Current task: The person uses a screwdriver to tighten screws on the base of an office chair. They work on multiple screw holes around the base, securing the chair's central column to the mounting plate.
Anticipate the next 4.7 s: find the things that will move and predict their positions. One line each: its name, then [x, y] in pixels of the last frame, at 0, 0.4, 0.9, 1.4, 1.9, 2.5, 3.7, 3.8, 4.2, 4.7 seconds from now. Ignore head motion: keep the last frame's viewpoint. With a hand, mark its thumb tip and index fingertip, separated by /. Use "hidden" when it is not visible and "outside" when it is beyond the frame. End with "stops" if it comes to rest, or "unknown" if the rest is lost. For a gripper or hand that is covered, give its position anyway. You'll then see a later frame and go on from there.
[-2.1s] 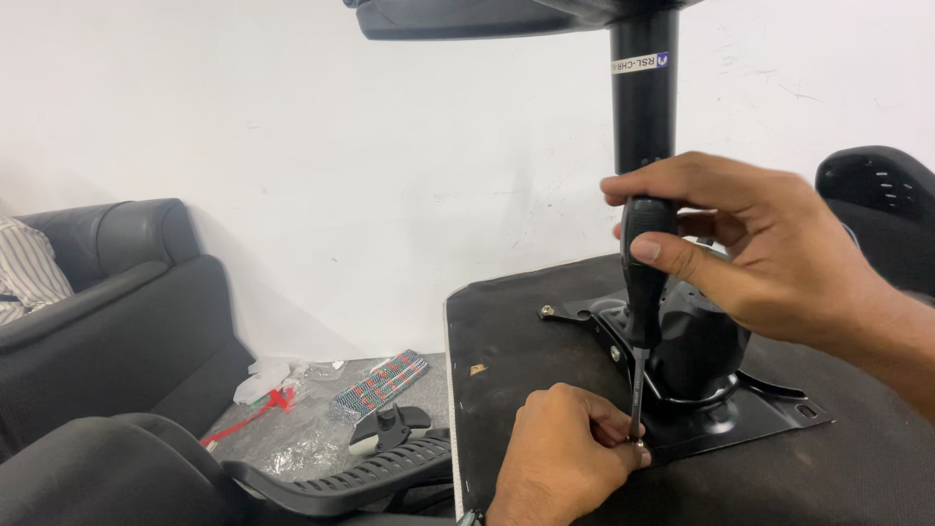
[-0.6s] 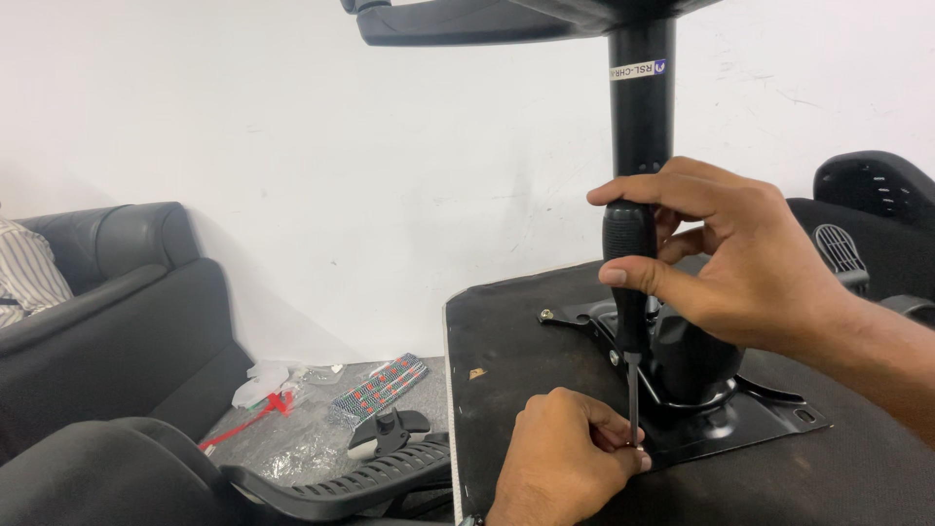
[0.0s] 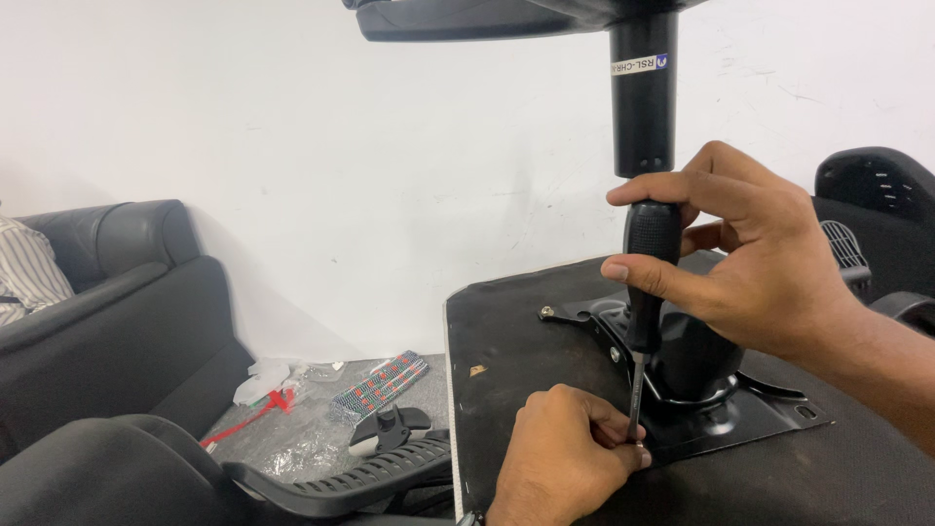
black-handled screwdriver: [647, 300] [643, 297] [642, 303] [639, 299] [642, 292] [645, 295] [627, 301] [624, 302] [615, 305] [625, 298]
right hand: [616, 273]/[618, 211] [612, 273]/[610, 210] [626, 274]/[617, 224] [626, 279]/[613, 207] [622, 275]/[620, 202] [625, 273]/[617, 207] [615, 277]/[601, 188] [620, 282]/[600, 214] [615, 292]/[587, 211] [601, 284]/[606, 202]

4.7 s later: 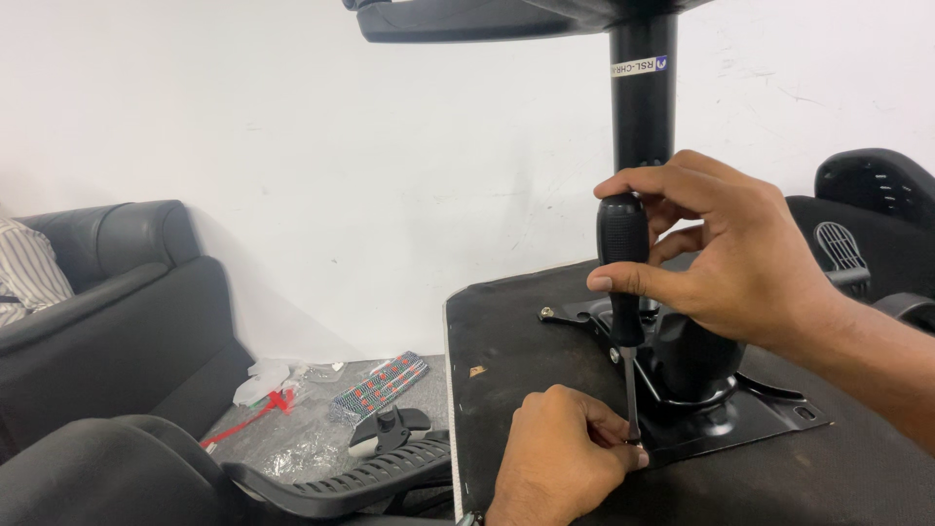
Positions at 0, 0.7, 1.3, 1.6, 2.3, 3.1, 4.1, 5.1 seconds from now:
right hand: [601, 284]/[606, 203] [606, 269]/[627, 203] [601, 280]/[601, 215] [602, 284]/[590, 213] [590, 276]/[591, 216] [607, 291]/[592, 225] [625, 285]/[596, 212] [632, 261]/[607, 198]

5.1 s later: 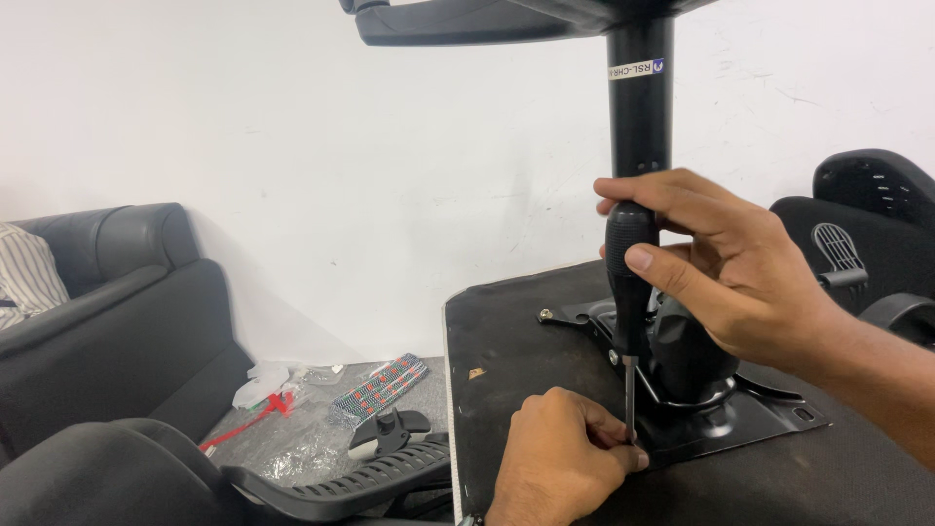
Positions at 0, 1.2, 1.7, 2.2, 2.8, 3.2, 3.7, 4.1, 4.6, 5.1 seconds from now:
right hand: [632, 262]/[607, 199] [609, 284]/[600, 216] [620, 273]/[621, 207] [606, 283]/[592, 223] [621, 276]/[590, 211] [606, 287]/[588, 223] [612, 283]/[598, 211] [619, 276]/[615, 211] [627, 281]/[613, 219] [627, 284]/[615, 221]

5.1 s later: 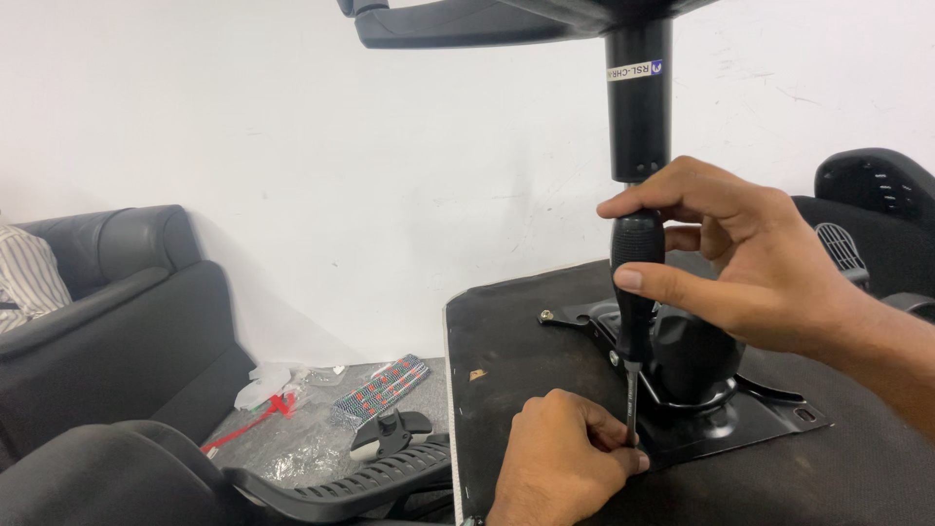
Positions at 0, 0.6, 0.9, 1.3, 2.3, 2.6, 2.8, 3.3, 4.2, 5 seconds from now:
right hand: [627, 284]/[615, 222] [627, 271]/[599, 201] [629, 270]/[603, 197] [628, 283]/[612, 214] [625, 286]/[623, 218] [629, 276]/[611, 203] [625, 281]/[617, 220] [616, 286]/[601, 217] [616, 289]/[606, 212] [617, 291]/[604, 219]

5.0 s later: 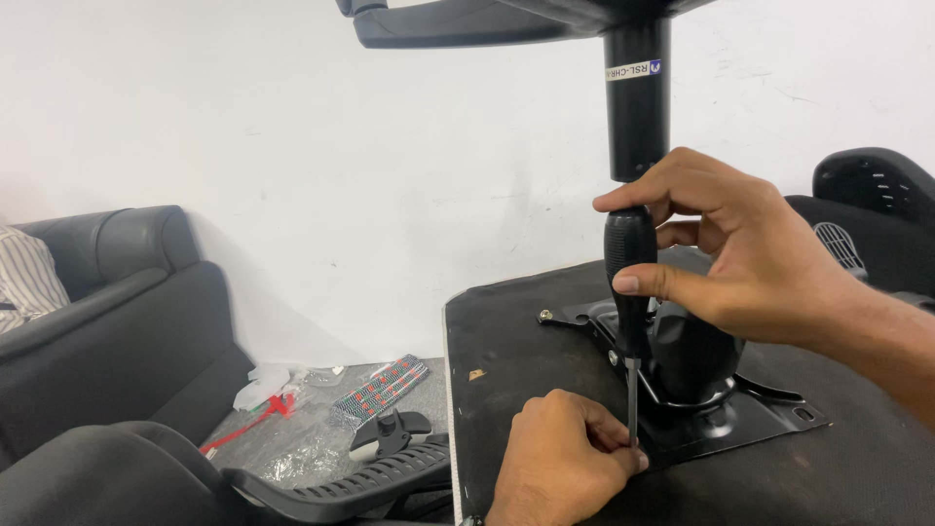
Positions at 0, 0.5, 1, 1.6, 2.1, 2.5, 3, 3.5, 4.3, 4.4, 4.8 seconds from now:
left hand: [638, 464]/[624, 458] [640, 464]/[623, 457] [623, 457]/[624, 448] [628, 454]/[622, 443] [632, 457]/[623, 447] [631, 460]/[622, 450] [628, 458]/[622, 455] [631, 456]/[622, 451] [626, 458]/[628, 451] [624, 457]/[631, 450] [618, 460]/[629, 455]
right hand: [616, 291]/[603, 219] [621, 283]/[608, 208] [612, 288]/[604, 224] [608, 278]/[595, 227] [602, 287]/[596, 219] [628, 277]/[593, 206] [610, 275]/[617, 212] [617, 281]/[596, 212] [622, 268]/[620, 214] [606, 271]/[622, 219] [616, 284]/[588, 220]

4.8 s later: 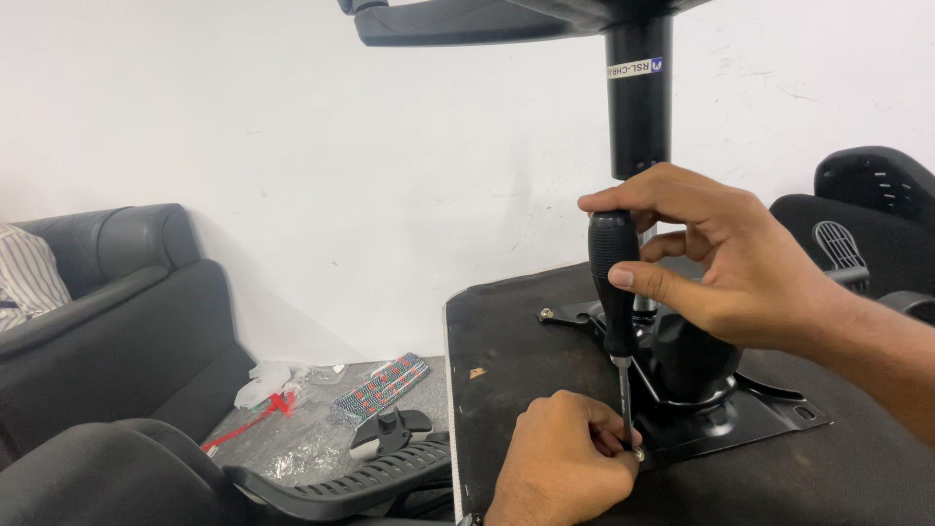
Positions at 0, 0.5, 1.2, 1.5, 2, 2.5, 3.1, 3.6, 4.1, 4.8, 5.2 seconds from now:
black-handled screwdriver: [618, 307] [624, 313] [617, 309] [627, 304] [624, 310] [630, 315] [638, 302] [639, 306] [629, 309] [637, 314] [641, 311]
right hand: [616, 283]/[589, 219] [633, 292]/[591, 233] [616, 289]/[581, 224] [616, 286]/[611, 221] [621, 304]/[579, 222] [607, 307]/[594, 229] [641, 286]/[605, 182] [621, 286]/[619, 221] [629, 301]/[598, 226] [624, 301]/[604, 230] [634, 302]/[615, 224]

